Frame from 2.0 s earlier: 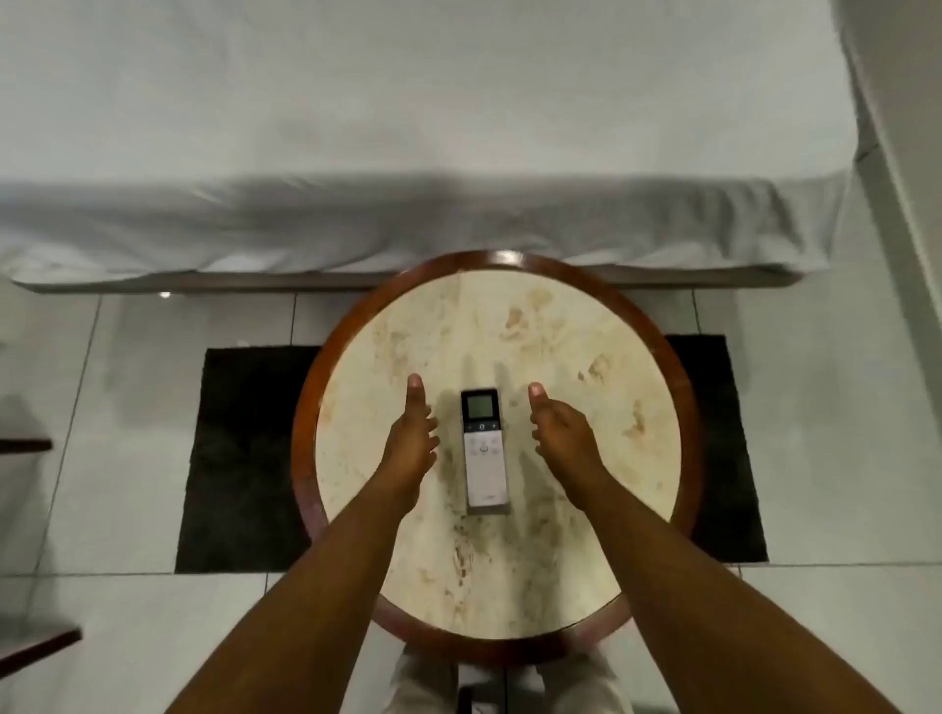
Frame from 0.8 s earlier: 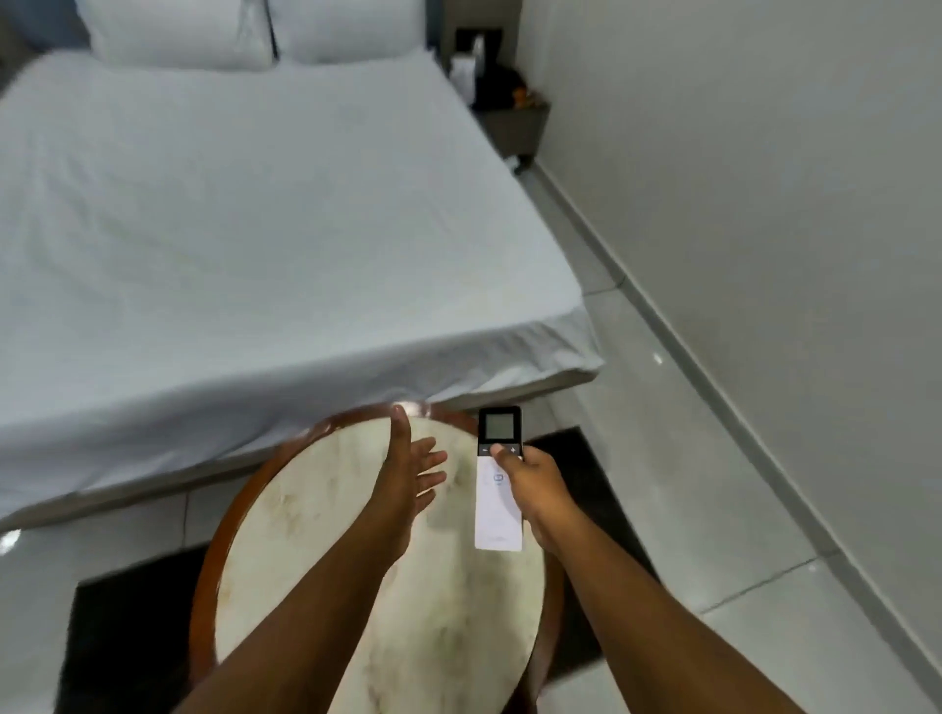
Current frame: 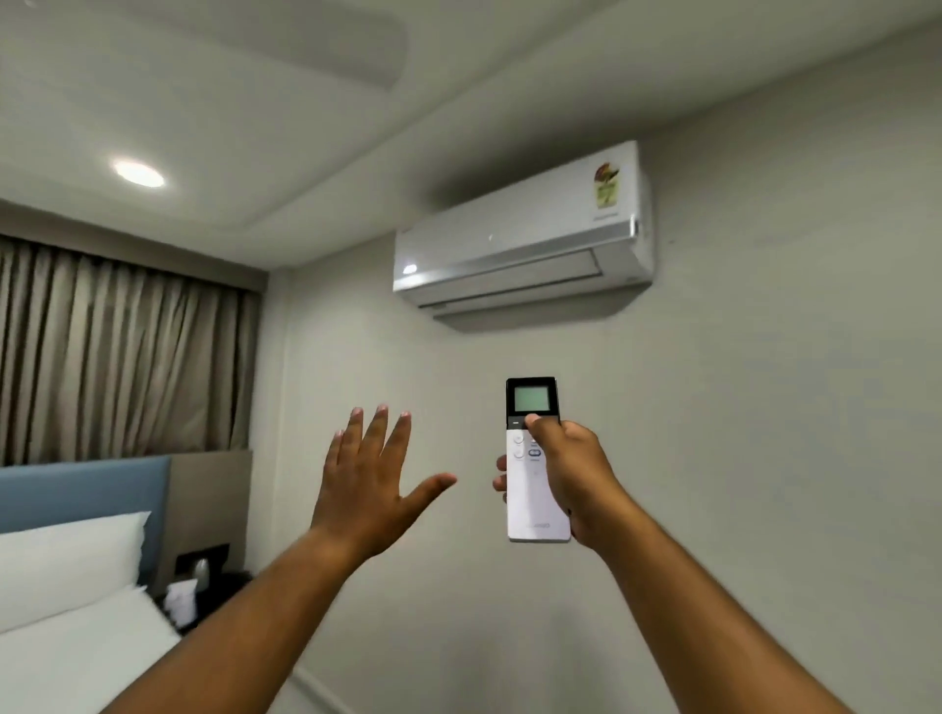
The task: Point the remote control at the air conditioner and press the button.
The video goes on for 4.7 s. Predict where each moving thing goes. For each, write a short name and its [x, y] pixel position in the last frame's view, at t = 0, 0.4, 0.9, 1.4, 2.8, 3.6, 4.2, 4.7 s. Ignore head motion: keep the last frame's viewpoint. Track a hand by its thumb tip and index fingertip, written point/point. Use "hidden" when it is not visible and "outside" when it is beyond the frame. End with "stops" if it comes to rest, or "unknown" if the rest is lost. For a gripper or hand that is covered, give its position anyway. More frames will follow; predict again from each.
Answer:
white and black remote control: [536, 459] [596, 356] [594, 365] [592, 357] [582, 376] stops
left hand: [444, 474]/[399, 407] [504, 369]/[453, 296] [498, 367]/[447, 292] [480, 365]/[428, 293] [482, 365]/[430, 291] [477, 362]/[418, 282] stops
right hand: [530, 423]/[514, 441] [584, 315]/[572, 340] [581, 341]/[576, 354] [582, 327]/[586, 336] [576, 357]/[567, 355] stops

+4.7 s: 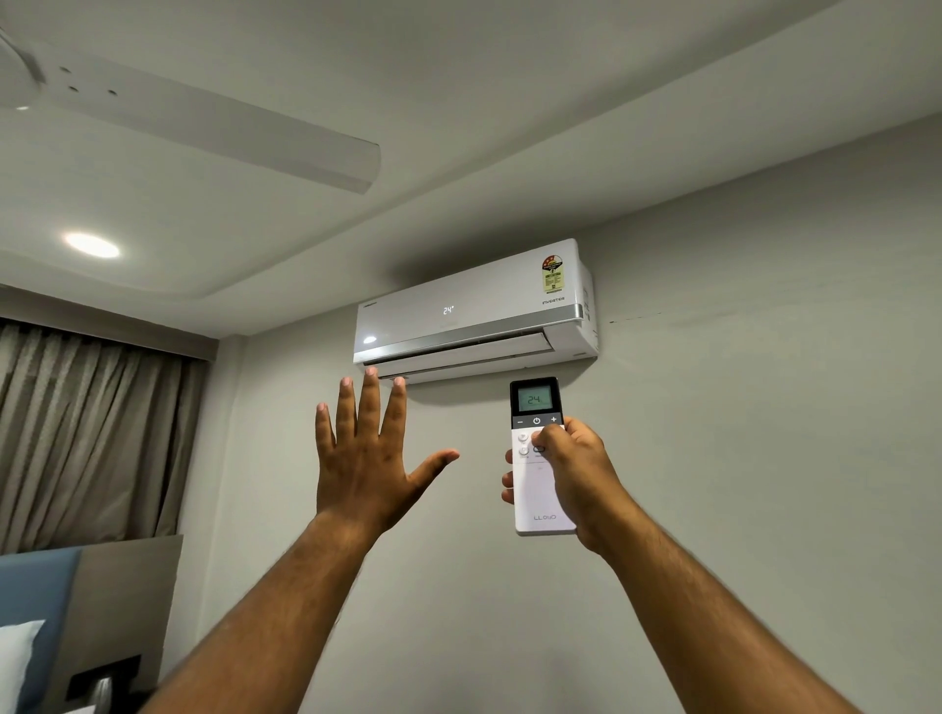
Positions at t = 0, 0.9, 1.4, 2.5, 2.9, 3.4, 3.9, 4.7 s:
white and black remote control: [542, 455] [542, 460] [544, 460] [534, 463] [528, 463] stops
left hand: [449, 450]/[393, 379] [444, 457]/[388, 385] [445, 457]/[389, 385] [434, 460]/[381, 390] [424, 460]/[371, 390] stops
right hand: [538, 437]/[529, 433] [537, 441]/[529, 437] [541, 442]/[532, 436] [531, 447]/[523, 443] [524, 448]/[517, 444] [518, 447]/[511, 444] stops

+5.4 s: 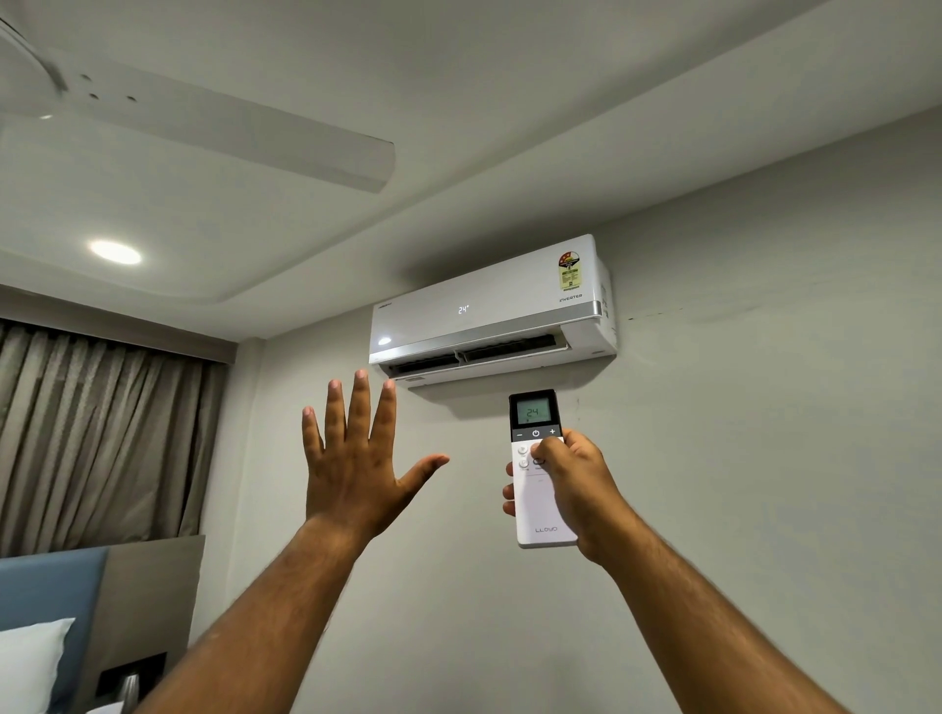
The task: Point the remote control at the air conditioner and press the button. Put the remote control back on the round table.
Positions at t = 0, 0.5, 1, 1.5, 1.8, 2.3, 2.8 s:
white and black remote control: [542, 468] [514, 485] [337, 586] outside outside hidden hidden
left hand: [440, 455]/[384, 385] [432, 450]/[380, 401] [299, 575]/[318, 582] outside outside unknown
right hand: [537, 451]/[531, 446] [514, 469]/[508, 467] [335, 572]/[324, 564] outside outside unknown

